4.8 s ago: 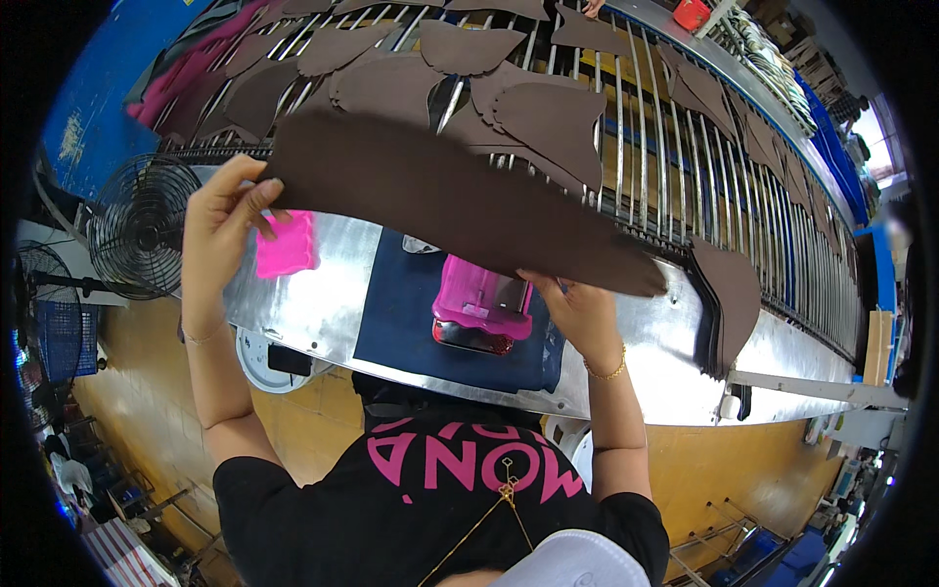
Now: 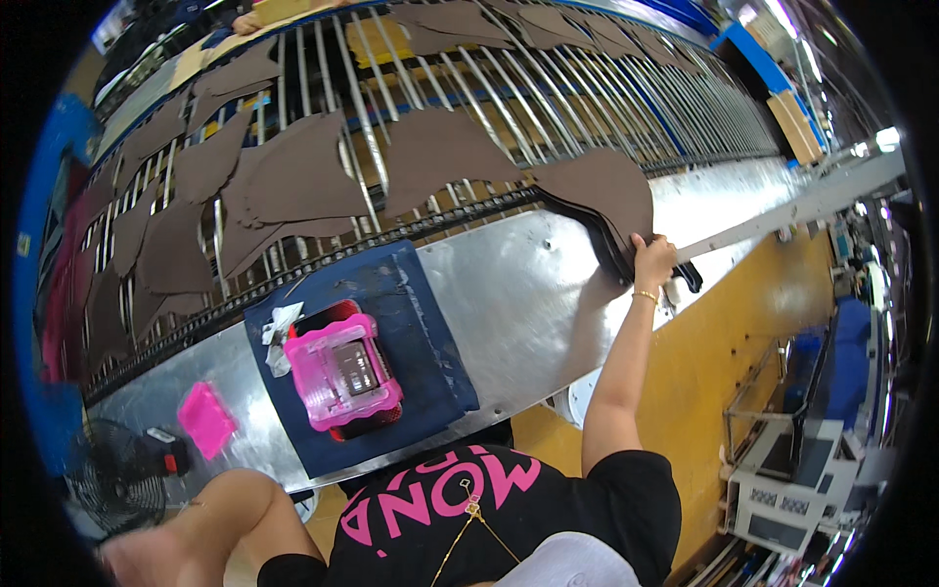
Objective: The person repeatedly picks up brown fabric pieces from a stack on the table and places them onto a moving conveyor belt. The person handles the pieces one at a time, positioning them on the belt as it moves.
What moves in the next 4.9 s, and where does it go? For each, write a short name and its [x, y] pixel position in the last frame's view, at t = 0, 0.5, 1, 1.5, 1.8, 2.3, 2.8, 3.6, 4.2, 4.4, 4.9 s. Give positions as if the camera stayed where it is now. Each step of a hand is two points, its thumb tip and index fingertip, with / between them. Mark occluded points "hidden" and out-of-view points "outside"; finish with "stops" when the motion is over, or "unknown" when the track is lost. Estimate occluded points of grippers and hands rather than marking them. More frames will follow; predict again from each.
brown fabric piece: [605, 188] [595, 188] [221, 233] [255, 340] [380, 371] [406, 344] [381, 147] [362, 163] [373, 168] stops
brown fabric piece: hidden hidden hidden hidden hidden hidden hidden [601, 196] [607, 191] [609, 194] [587, 123]
right hand: [636, 239]/[656, 242] [659, 212]/[663, 207] [424, 287]/[422, 264] [396, 346]/[382, 339] [504, 344]/[505, 332] [641, 282]/[642, 256] [525, 125]/[530, 119] [463, 156]/[473, 157] [630, 242]/[644, 247] [626, 243]/[641, 250] [642, 196]/[639, 184]

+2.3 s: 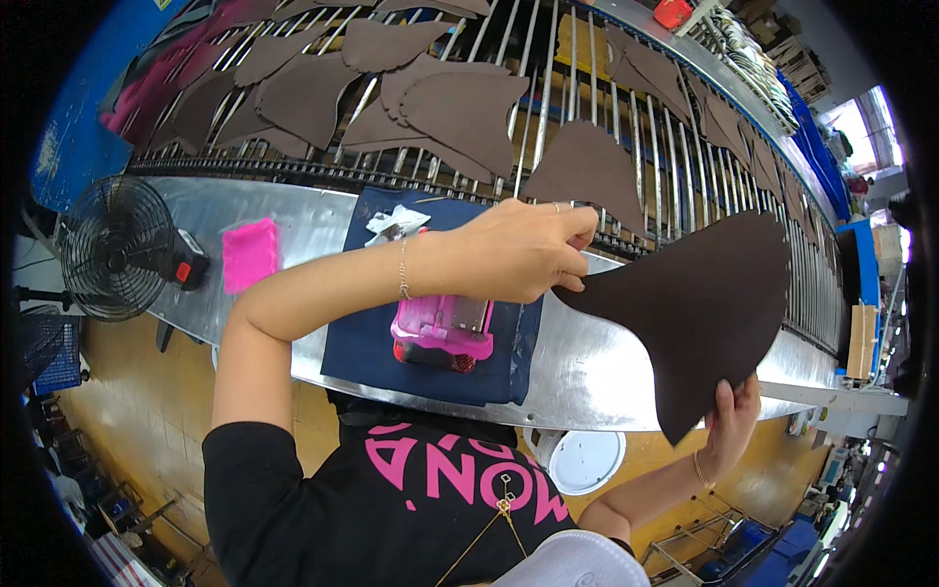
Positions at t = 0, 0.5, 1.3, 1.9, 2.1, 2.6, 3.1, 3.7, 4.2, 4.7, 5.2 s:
brown fabric piece: [701, 308] [659, 158] [568, 145] [574, 155] stops
brown fabric piece: hidden hidden [707, 297] [708, 296] [706, 300] [750, 239] [462, 128] [447, 299] [671, 376] [704, 227] [610, 139]
left hand: [568, 292]/[557, 278] [538, 74]/[559, 3] [350, 183]/[318, 92] [390, 222]/[378, 129] [396, 244]/[383, 149] [408, 240]/[399, 144] [261, 178]/[269, 160] [324, 254]/[324, 251] [535, 295]/[538, 285] [617, 117]/[622, 115] [547, 61]/outside
right hand: [717, 378]/[724, 360] [704, 208]/[709, 206] [626, 194]/[630, 200] [697, 348]/[703, 359] [692, 348]/[699, 361] [745, 316]/[746, 306] [516, 279]/[524, 260] [550, 329]/[537, 320] [669, 418]/[677, 409] [718, 310]/[718, 306] [647, 205]/[650, 200]

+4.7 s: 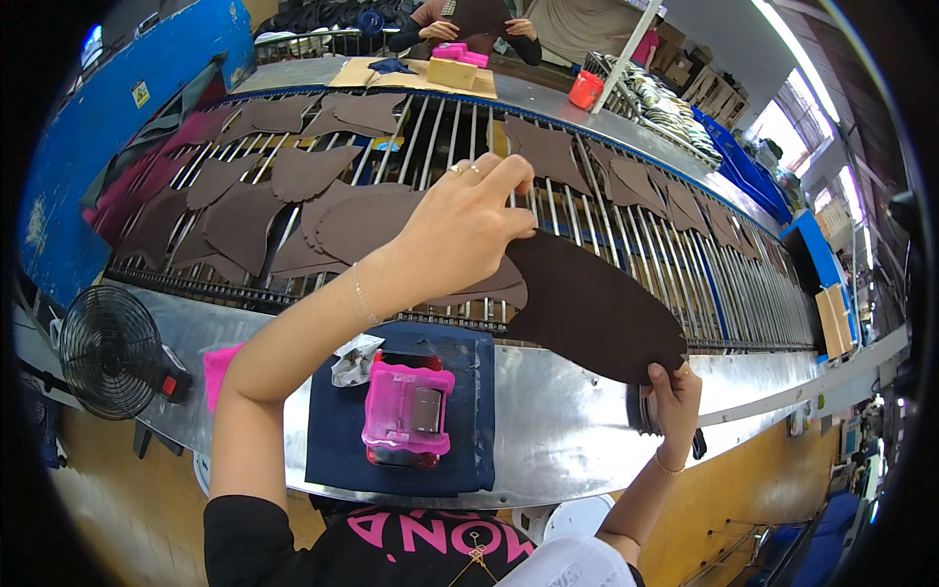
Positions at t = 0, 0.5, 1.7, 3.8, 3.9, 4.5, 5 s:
brown fabric piece: [594, 308] [523, 243] [451, 240] stops
brown fabric piece: hidden [651, 357] [650, 350] [421, 272] [416, 279] [347, 414] [517, 416]
left hand: [513, 237]/[517, 234] [452, 202]/[457, 145] [338, 330]/[323, 281] [268, 336]/[265, 317] [254, 336]/[252, 316] [227, 362]/[226, 350] [401, 401]/[404, 391]
right hand: [648, 364]/[648, 361] [571, 291]/[574, 286] [663, 394]/[672, 407] [493, 390]/[505, 379] [484, 388]/[497, 384] [455, 396]/[430, 392] [587, 439]/[587, 430]

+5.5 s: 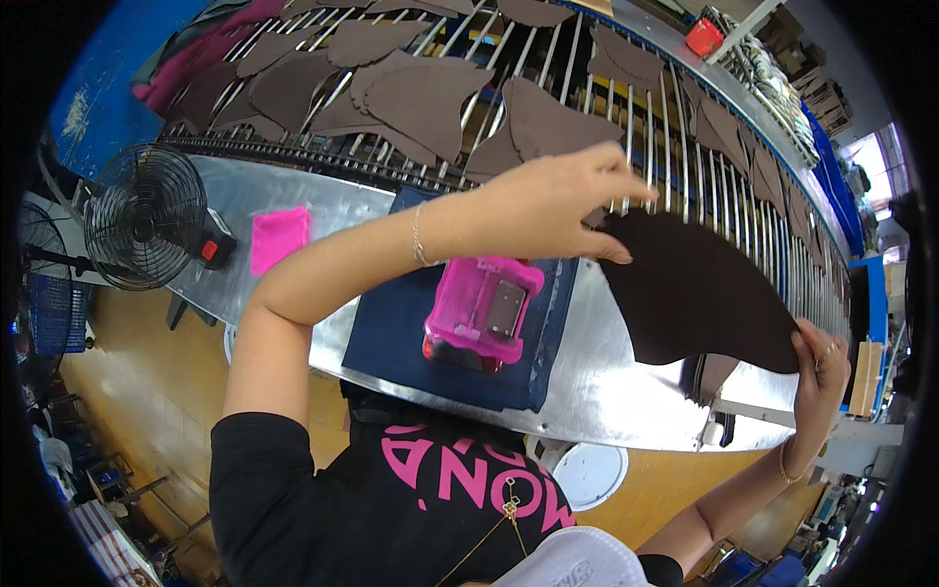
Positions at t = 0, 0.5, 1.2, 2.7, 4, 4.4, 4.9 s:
brown fabric piece: [697, 293] [590, 67] [515, 60] hidden [483, 52] stops
brown fabric piece: hidden [720, 296] [721, 321] [598, 153] [707, 298] [571, 138] [538, 144]
left hand: [616, 260]/[646, 198] [529, 90]/[529, 87] [493, 73]/[480, 75] [384, 144]/[384, 132] [661, 238]/[655, 223] [524, 127]/[513, 111] [517, 132]/[488, 108]
right hand: [799, 338]/[801, 324] [826, 179]/[826, 164] [729, 375]/[727, 381] [603, 293]/[609, 275] [777, 378]/[780, 367] [715, 375]/[723, 381] [708, 370]/[716, 389]

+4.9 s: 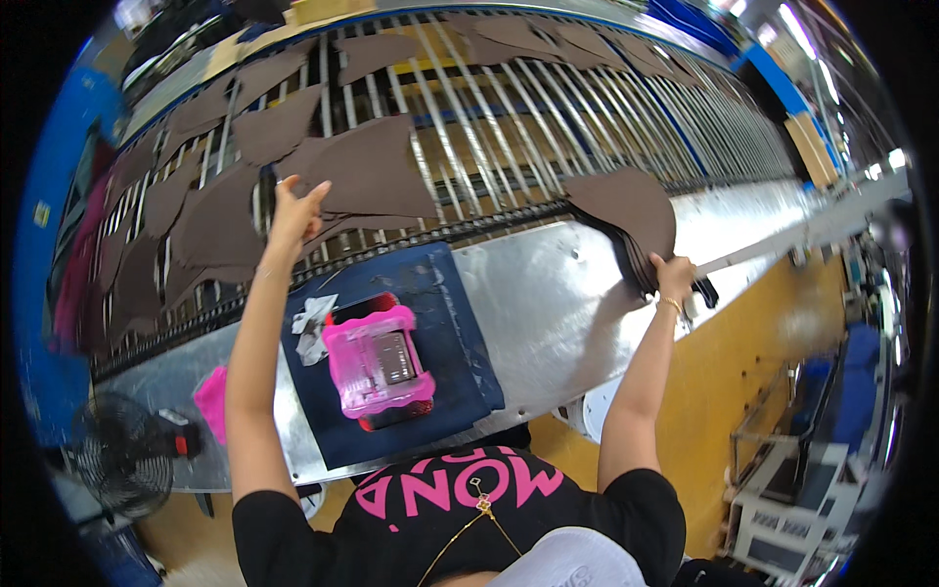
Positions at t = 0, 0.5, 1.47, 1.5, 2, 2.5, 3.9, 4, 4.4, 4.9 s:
brown fabric piece: [631, 210] [571, 102] [502, 295] [515, 299] [555, 149] [477, 144] hidden hidden hidden [404, 148]
brown fabric piece: hidden hidden hidden hidden hidden [629, 220] [348, 184] [306, 254] [297, 239] [380, 302]
left hand: [329, 186]/[299, 180] [352, 213]/[325, 162] [321, 349]/[323, 340] [334, 350]/[335, 341] [342, 284]/[335, 262] [260, 332]/[253, 311] [231, 342]/[229, 324] [201, 356]/[180, 329] [198, 387]/[198, 374] [241, 382]/[240, 376]
right hand: [652, 255]/[672, 265] [661, 218]/[649, 205] [533, 339]/[533, 334] [547, 339]/[548, 334] [567, 244]/[565, 224] [480, 181]/[471, 195] [488, 263]/[492, 226] [442, 296]/[434, 253] [401, 335]/[399, 309] [454, 340]/[439, 326]

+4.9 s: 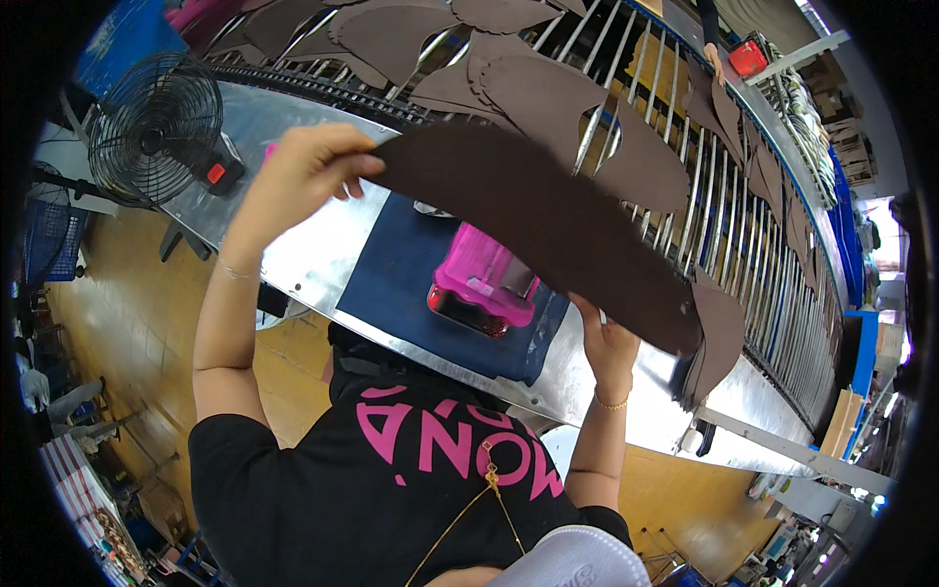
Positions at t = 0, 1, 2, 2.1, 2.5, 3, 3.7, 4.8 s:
brown fabric piece: [550, 220] [652, 180] [631, 180] stops
brown fabric piece: hidden [722, 346] [715, 327] [717, 330] [783, 266] [574, 110] [587, 310] [673, 180]
left hand: [370, 163]/[374, 159] [467, 163]/[475, 146] [433, 173]/[446, 154] [431, 176]/[443, 155] [483, 171]/[499, 138] [327, 92]/[336, 82] [479, 229]/[488, 221] [765, 137]/[759, 131]
right hand: [571, 301]/[575, 281] [689, 242]/[692, 239] [700, 370]/[708, 388] [704, 370]/[713, 385] [768, 350]/[768, 344] [562, 256]/[573, 237] [610, 365]/[617, 357] [660, 230]/[652, 232]

